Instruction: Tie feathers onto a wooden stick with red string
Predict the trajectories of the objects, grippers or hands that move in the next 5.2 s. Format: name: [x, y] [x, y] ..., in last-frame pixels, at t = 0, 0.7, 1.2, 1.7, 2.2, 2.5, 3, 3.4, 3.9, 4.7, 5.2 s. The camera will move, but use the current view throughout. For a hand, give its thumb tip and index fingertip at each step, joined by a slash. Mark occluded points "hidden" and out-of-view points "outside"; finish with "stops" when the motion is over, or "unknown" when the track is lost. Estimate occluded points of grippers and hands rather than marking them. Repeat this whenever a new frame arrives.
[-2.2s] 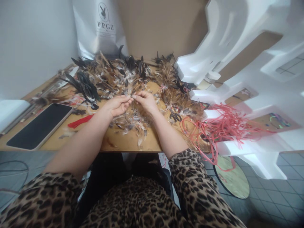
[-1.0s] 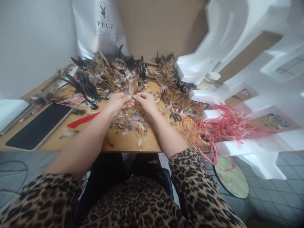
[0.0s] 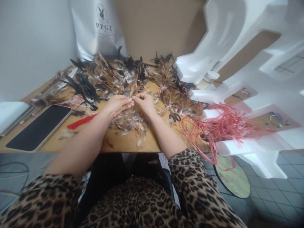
bunch of brown feathers: [131, 90] [130, 90] [130, 89] [130, 90] [131, 90] [129, 89] [127, 90] [111, 77] [108, 79] [120, 84] [117, 82]
left hand: [132, 100]/[132, 100] [132, 99]/[131, 98] [132, 99]/[132, 100] [133, 101]/[133, 103] [134, 102]/[134, 105] [132, 99]/[132, 101] [131, 97]/[130, 99] [117, 86]/[119, 89] [116, 88]/[118, 90] [127, 94]/[127, 96] [122, 92]/[124, 92]
right hand: [132, 96]/[134, 100] [132, 94]/[132, 97] [132, 95]/[134, 97] [131, 96]/[134, 100] [131, 96]/[135, 104] [129, 99]/[131, 99] [131, 101]/[130, 96] [140, 96]/[138, 97] [134, 97]/[133, 97] [133, 96]/[131, 96] [136, 91]/[135, 93]

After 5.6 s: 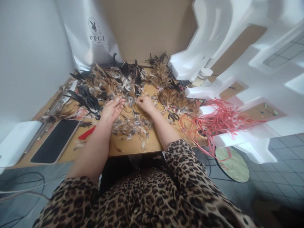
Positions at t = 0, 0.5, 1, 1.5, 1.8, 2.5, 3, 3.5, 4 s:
bunch of brown feathers: [113, 91] [111, 91] [112, 92] [117, 93] [115, 92] [117, 92] [121, 95] [117, 93] [119, 94]
left hand: [120, 99]/[121, 98] [118, 98]/[120, 98] [119, 99]/[121, 99] [121, 99]/[123, 100] [120, 98]/[121, 98] [123, 100]/[121, 101] [127, 102]/[122, 106] [123, 101]/[124, 100] [125, 101]/[125, 101]
right hand: [136, 101]/[137, 103] [135, 98]/[136, 96] [136, 99]/[136, 98] [135, 103]/[133, 103] [128, 108]/[124, 106] [136, 99]/[135, 99] [134, 99]/[131, 99] [129, 99]/[128, 98] [126, 101]/[130, 103]

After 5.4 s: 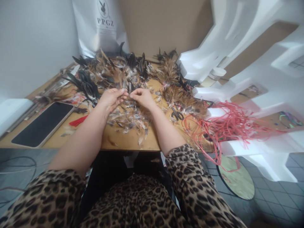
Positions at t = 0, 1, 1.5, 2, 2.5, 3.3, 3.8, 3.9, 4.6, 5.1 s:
bunch of brown feathers: [119, 80] [123, 81] [129, 84] [132, 87] [121, 82] [127, 85] [119, 82] [119, 82] [122, 84] [127, 87]
left hand: [126, 91]/[126, 92] [128, 91]/[128, 92] [129, 95]/[129, 97] [133, 99]/[130, 102] [126, 91]/[126, 94] [130, 95]/[129, 97] [125, 90]/[125, 92] [125, 90]/[125, 92] [127, 93]/[127, 94] [130, 98]/[130, 99]
right hand: [130, 96]/[130, 97] [134, 95]/[131, 96] [135, 96]/[133, 97] [133, 94]/[134, 95] [140, 90]/[140, 91] [132, 90]/[134, 92] [135, 96]/[136, 97] [134, 99]/[135, 97] [137, 94]/[135, 94] [135, 93]/[132, 94]

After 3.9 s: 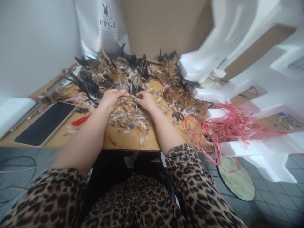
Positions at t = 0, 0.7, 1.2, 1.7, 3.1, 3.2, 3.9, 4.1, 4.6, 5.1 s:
bunch of brown feathers: [120, 82] [124, 84] [128, 87] [129, 85] [128, 85] [128, 85] [124, 84] [125, 85] [128, 85] [130, 86]
left hand: [127, 91]/[126, 92] [128, 94]/[128, 94] [131, 98]/[131, 99] [132, 95]/[129, 97] [131, 95]/[131, 96] [131, 95]/[131, 97] [129, 92]/[128, 94] [129, 93]/[128, 94] [131, 94]/[130, 96] [133, 97]/[135, 98]
right hand: [135, 99]/[136, 97] [138, 95]/[136, 95] [137, 94]/[133, 94] [132, 90]/[134, 93] [135, 90]/[136, 91] [133, 90]/[134, 92] [147, 94]/[146, 97] [148, 101]/[147, 100] [136, 90]/[137, 91] [137, 85]/[138, 87]

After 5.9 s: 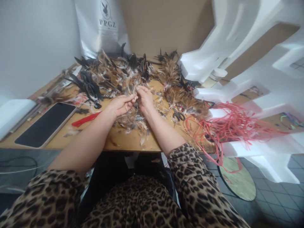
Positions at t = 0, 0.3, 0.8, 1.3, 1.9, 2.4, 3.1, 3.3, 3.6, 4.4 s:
left hand: [135, 96]/[135, 95] [132, 93]/[131, 94] [131, 92]/[126, 96] [131, 94]/[127, 97] [131, 94]/[128, 98] [132, 93]/[128, 96] [133, 96]/[132, 95] [131, 96]/[131, 96] stops
right hand: [136, 86]/[137, 87] [142, 86]/[143, 84] [130, 95]/[133, 94] [131, 96]/[133, 96] [129, 97]/[134, 97] [132, 97]/[135, 98] [131, 91]/[136, 95] [132, 91]/[138, 96] [133, 93]/[138, 96] [132, 94]/[136, 95]

